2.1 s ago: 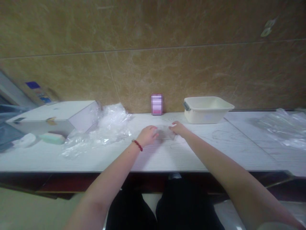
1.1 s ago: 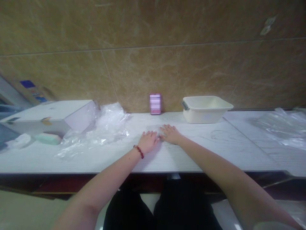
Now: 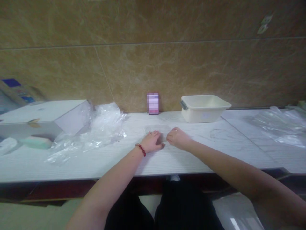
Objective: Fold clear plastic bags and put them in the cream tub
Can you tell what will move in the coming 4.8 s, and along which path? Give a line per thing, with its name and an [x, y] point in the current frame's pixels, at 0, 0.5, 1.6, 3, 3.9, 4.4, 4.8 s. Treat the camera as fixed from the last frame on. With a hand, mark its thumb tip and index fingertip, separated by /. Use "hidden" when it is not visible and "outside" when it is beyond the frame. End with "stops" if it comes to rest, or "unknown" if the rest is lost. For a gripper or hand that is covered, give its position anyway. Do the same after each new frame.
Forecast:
clear plastic bag: [162, 135] [159, 126] [159, 134] [157, 126] stops
left hand: [164, 145]/[162, 134] [153, 122]/[158, 121] [152, 133]/[153, 123] [151, 127]/[152, 121] [152, 130]/[152, 121] stops
right hand: [168, 140]/[168, 141] [170, 113]/[165, 116] [168, 128]/[166, 127] [163, 127]/[162, 124] [161, 132]/[161, 130] [163, 128]/[163, 127] [163, 128]/[165, 125]

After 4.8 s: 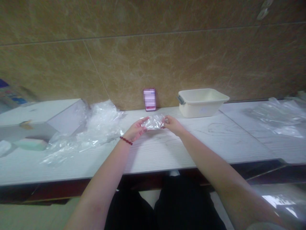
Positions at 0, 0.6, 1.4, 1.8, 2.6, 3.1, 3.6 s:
clear plastic bag: [155, 122] [153, 131] [145, 132] [152, 133] [154, 132] stops
left hand: [148, 128]/[149, 118] [149, 135]/[152, 126] [141, 128]/[143, 122] [153, 132]/[152, 126] [148, 135]/[147, 128] [147, 136]/[146, 128] [148, 133]/[145, 124]
right hand: [160, 124]/[161, 121] [159, 125]/[155, 123] [151, 134]/[151, 127] [152, 133]/[151, 127] [158, 135]/[159, 125] [162, 126]/[164, 125] [160, 122]/[161, 123]

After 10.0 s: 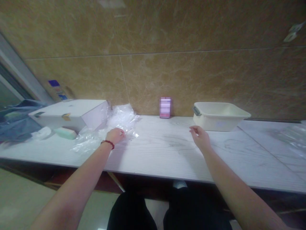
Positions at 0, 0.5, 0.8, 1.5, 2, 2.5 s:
clear plastic bag: hidden [120, 128] [120, 127] [151, 134] [155, 136] [160, 136]
left hand: [124, 134]/[123, 133] [121, 125]/[121, 124] [129, 116]/[126, 116] [144, 120]/[142, 118] [140, 144]/[139, 142] [149, 142]/[154, 123]
right hand: [192, 130]/[190, 128] [189, 134]/[187, 133] [186, 131]/[184, 130] [163, 125]/[163, 126] [168, 122]/[171, 124] [169, 125]/[169, 128]

